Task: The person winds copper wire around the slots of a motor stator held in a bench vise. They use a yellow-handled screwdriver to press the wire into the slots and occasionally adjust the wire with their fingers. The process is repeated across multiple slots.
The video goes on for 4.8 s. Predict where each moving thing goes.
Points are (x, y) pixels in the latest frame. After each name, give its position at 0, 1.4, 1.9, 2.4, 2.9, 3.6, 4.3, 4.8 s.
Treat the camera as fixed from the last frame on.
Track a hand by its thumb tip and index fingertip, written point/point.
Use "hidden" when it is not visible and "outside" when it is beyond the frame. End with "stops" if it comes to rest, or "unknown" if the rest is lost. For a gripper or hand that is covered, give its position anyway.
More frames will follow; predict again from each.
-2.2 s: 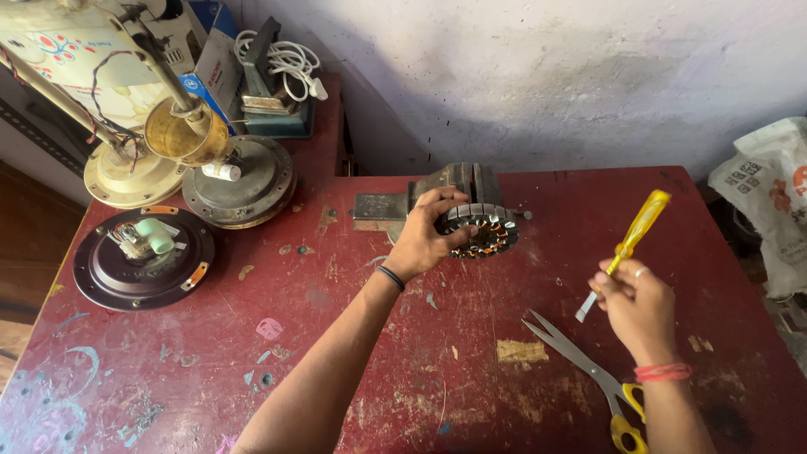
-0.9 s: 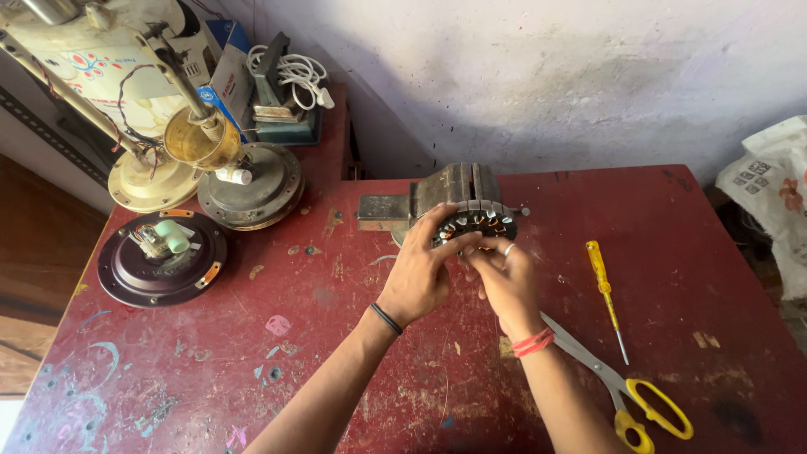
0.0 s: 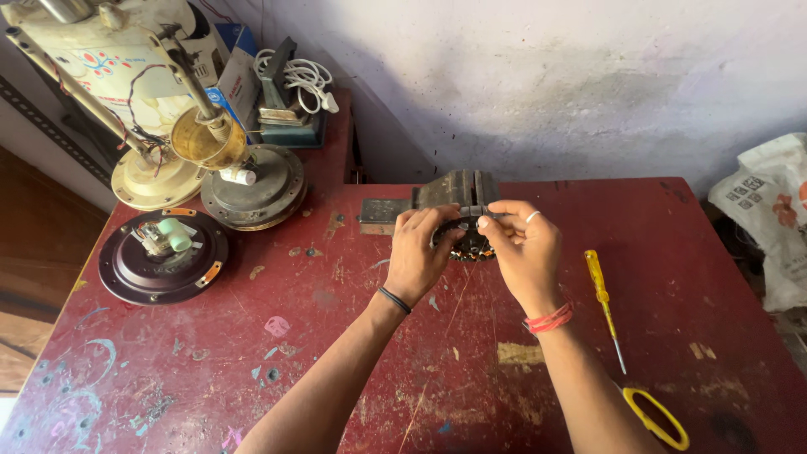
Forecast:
thin copper wire: (444, 334) (482, 275) (481, 273) (472, 317) (457, 329) (468, 334) (465, 328) (476, 323)
left hand: (460, 231)/(459, 211) (458, 236)/(464, 214) (477, 237)/(467, 212) (479, 234)/(474, 203) (467, 238)/(472, 201) (482, 238)/(471, 206) (447, 251)/(475, 204) (461, 272)/(476, 263)
right hand: (483, 220)/(488, 208) (486, 255)/(488, 245) (487, 282)/(484, 276) (476, 390)/(469, 391) (484, 275)/(487, 268) (466, 418)/(469, 431) (471, 257)/(473, 253) (481, 376)/(475, 374)

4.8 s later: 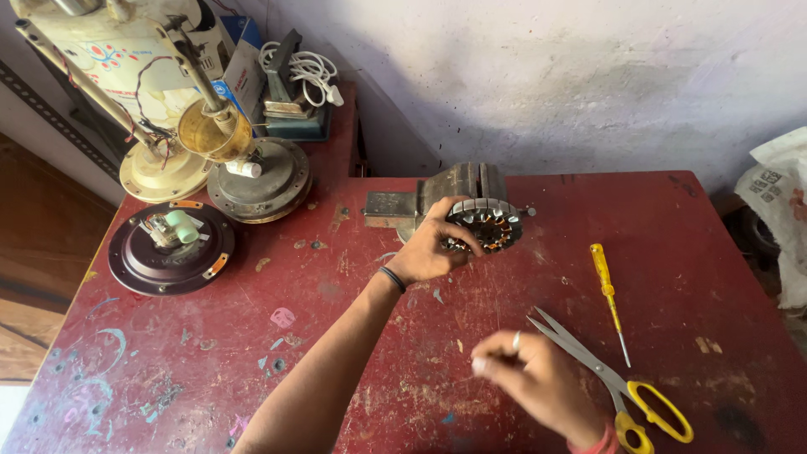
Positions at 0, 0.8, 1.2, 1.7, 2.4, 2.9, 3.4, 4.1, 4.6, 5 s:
thin copper wire: (479, 315) (503, 315) (503, 311) (498, 309) (500, 247) (505, 251) (497, 254) (502, 255) (491, 269) (496, 271)
left hand: (464, 264)/(480, 255) (471, 239)/(456, 211) (456, 227)/(475, 209) (455, 225)/(476, 187) (452, 220)/(476, 194) (455, 222)/(486, 195) (450, 216)/(469, 199) (460, 224)/(480, 202) (462, 231)/(476, 206) (465, 231)/(468, 209)
right hand: (483, 367)/(478, 365) (515, 235)/(517, 251) (513, 237)/(515, 252) (499, 238)/(501, 240) (504, 251)/(505, 257) (511, 257)/(511, 264) (502, 262)/(501, 270) (507, 262)/(508, 273) (493, 283)/(495, 295) (499, 293)/(501, 302)

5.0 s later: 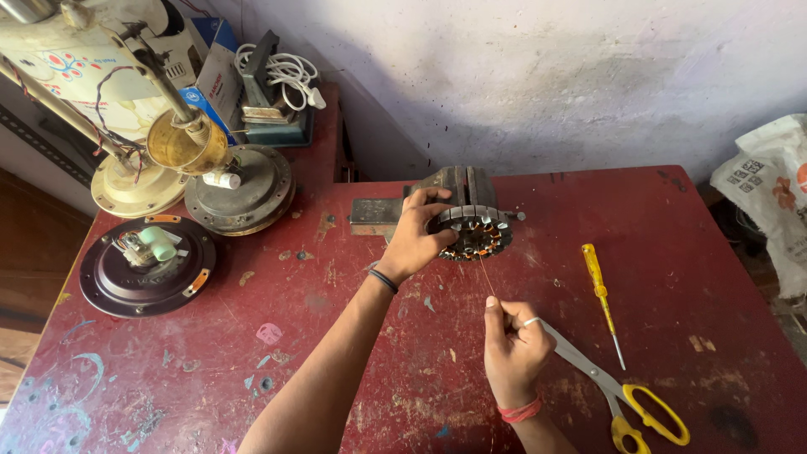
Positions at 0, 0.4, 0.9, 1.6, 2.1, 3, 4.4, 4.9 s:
thin copper wire: (487, 280) (494, 293) (479, 312) (479, 325) (466, 311) (475, 324) (470, 323) (467, 319)
left hand: (453, 239)/(456, 215) (455, 239)/(458, 213) (468, 239)/(460, 216) (461, 249)/(466, 203) (455, 262)/(479, 239) (452, 247)/(471, 227) (449, 233)/(453, 207) (454, 229)/(455, 203)
right hand: (490, 302)/(492, 312) (502, 332)/(504, 344) (484, 375)/(484, 392) (481, 272)/(487, 265) (467, 338)/(464, 338) (478, 277)/(476, 265) (472, 234)/(470, 220) (470, 230)/(474, 221)

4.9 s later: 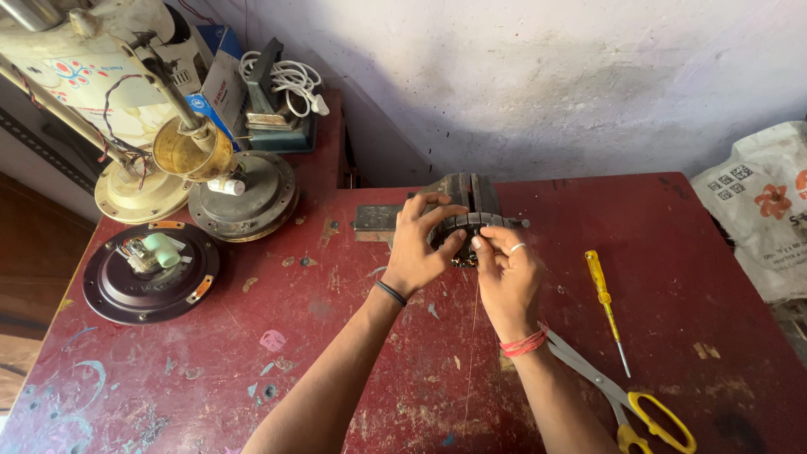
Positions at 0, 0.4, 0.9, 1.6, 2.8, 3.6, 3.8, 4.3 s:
thin copper wire: (474, 328) (472, 327) (474, 328) (491, 332) (462, 333) (484, 318) (486, 317) (486, 309)
left hand: (460, 237)/(461, 212) (456, 238)/(454, 214) (460, 239)/(442, 227) (491, 279)/(496, 293) (484, 244)/(492, 260) (486, 257)/(491, 275) (486, 262)/(491, 279) (488, 285)/(496, 302)
right hand: (477, 239)/(480, 230) (476, 233)/(481, 228) (472, 223)/(477, 214) (464, 214)/(468, 210) (468, 208)/(468, 209) (467, 207)/(466, 203) (464, 208)/(463, 202) (474, 212)/(471, 205)

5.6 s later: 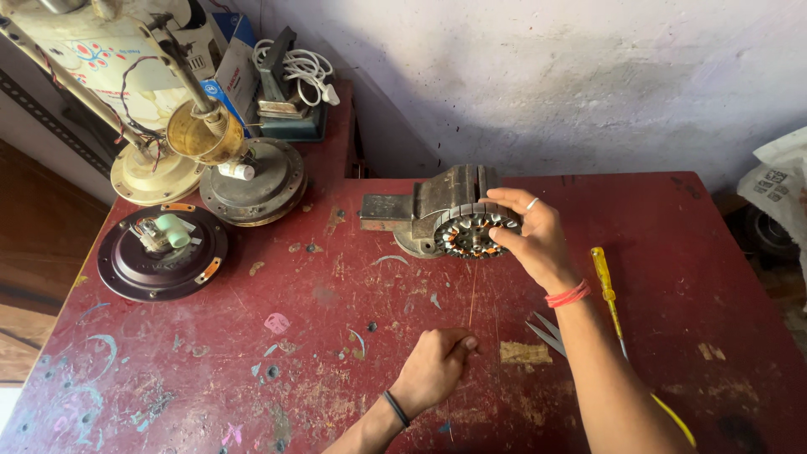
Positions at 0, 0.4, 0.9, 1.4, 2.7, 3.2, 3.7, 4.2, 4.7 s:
thin copper wire: (473, 303) (458, 307) (458, 323) (450, 324) (472, 323) (460, 325) (467, 299) (490, 345) (509, 315)
left hand: (473, 337)/(479, 354) (449, 347)/(459, 361) (449, 397)/(449, 410) (438, 302)/(433, 282) (462, 439)/(476, 436) unknown
right hand: (494, 233)/(490, 194) (489, 234)/(485, 199) (476, 228)/(482, 201) (476, 227)/(483, 205) (499, 251)/(491, 248) (446, 395)/(444, 394) outside outside (525, 262)/(512, 269)

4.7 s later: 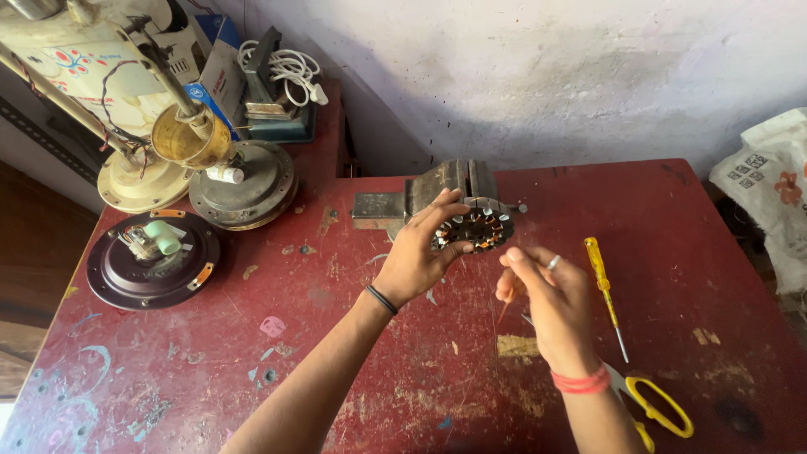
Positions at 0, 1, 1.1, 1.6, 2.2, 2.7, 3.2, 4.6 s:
thin copper wire: (502, 309) (479, 324) (480, 323) (485, 321) (488, 321) (477, 313) (475, 326) (459, 322)
left hand: (473, 250)/(466, 209) (448, 234)/(459, 186) (448, 234)/(461, 185) (452, 224)/(463, 196) (455, 222)/(458, 199) (467, 235)/(462, 201) (448, 224)/(464, 204) (472, 215)/(467, 195)
right hand: (516, 255)/(504, 263) (491, 243)/(485, 256) (490, 246)/(486, 262) (500, 251)/(494, 267) (508, 254)/(503, 263) (492, 229)/(480, 238) (510, 236)/(489, 247) (449, 390)/(468, 421)

